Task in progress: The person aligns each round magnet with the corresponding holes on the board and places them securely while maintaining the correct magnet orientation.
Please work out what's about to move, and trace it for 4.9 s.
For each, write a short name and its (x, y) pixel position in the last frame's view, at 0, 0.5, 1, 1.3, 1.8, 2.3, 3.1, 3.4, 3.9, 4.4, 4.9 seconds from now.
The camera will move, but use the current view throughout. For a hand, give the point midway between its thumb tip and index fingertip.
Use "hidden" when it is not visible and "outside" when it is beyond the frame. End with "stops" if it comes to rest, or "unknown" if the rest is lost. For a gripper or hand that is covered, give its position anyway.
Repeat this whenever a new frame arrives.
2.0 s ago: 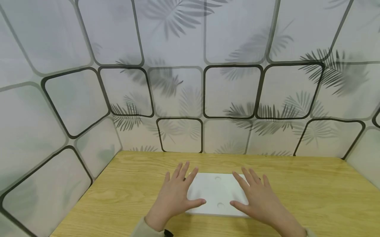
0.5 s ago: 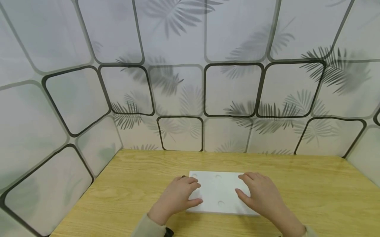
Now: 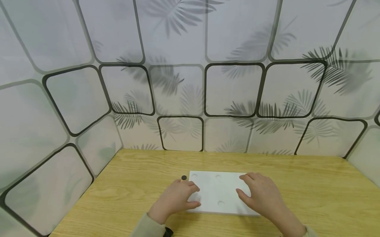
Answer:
left hand: (199, 198) (198, 200) (197, 203) (196, 205) stops
right hand: (238, 185) (238, 185) (238, 185) (239, 184) (239, 184) (238, 184) (243, 185) (249, 187) (255, 190) (258, 195) (261, 201)

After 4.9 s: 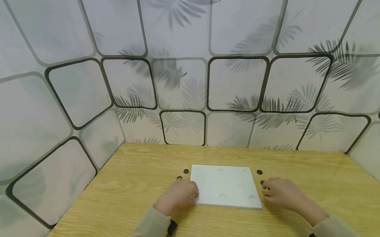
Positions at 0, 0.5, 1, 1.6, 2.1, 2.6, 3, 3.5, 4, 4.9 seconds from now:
black round magnet: (267, 196) (267, 196) (267, 196) (268, 198) (268, 198) (269, 199) (266, 199) (262, 197) (256, 195) (252, 197)
right hand: (262, 195) (264, 198) (266, 200) (266, 200) (268, 200) (271, 201) (268, 201) (263, 198) (258, 196) (254, 199)

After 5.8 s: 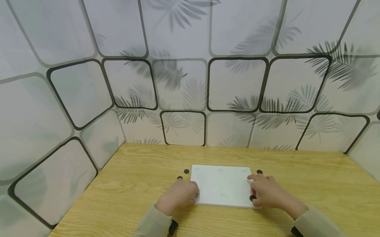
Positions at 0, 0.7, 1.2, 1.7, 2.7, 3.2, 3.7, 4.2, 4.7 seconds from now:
right hand: (254, 199) (255, 199) (255, 197) (259, 196) (266, 191) (267, 186) stops

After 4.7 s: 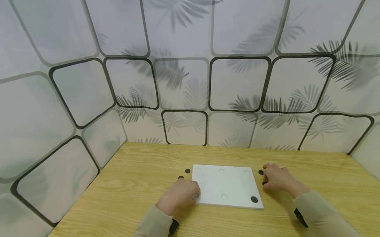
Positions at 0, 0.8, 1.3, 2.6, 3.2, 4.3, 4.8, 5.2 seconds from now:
black round magnet: (264, 184) (265, 184) (264, 183) (254, 175) (248, 172) stops
right hand: (267, 185) (267, 185) (266, 184) (256, 176) (250, 173) stops

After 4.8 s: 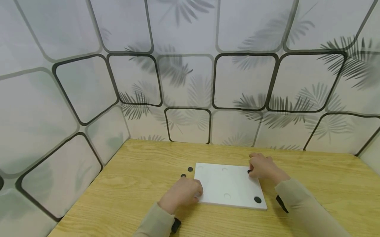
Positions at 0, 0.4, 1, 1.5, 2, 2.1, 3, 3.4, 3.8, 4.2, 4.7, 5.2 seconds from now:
right hand: (251, 172) (251, 172) (255, 172) (262, 170) (264, 170) (264, 170) (265, 174) (266, 174) (267, 175) (267, 175) (264, 175) (262, 176)

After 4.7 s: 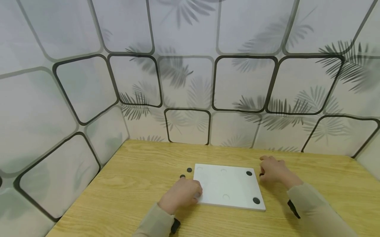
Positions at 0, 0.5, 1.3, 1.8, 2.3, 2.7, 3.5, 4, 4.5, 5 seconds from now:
black round magnet: (261, 174) (259, 175) (254, 178) (253, 178) (251, 180) (248, 181) (241, 185) (237, 187) (232, 191) (228, 193)
right hand: (262, 176) (261, 177) (255, 178) (254, 180) (251, 181) (248, 182) (242, 186) (237, 189) (233, 192) (230, 194)

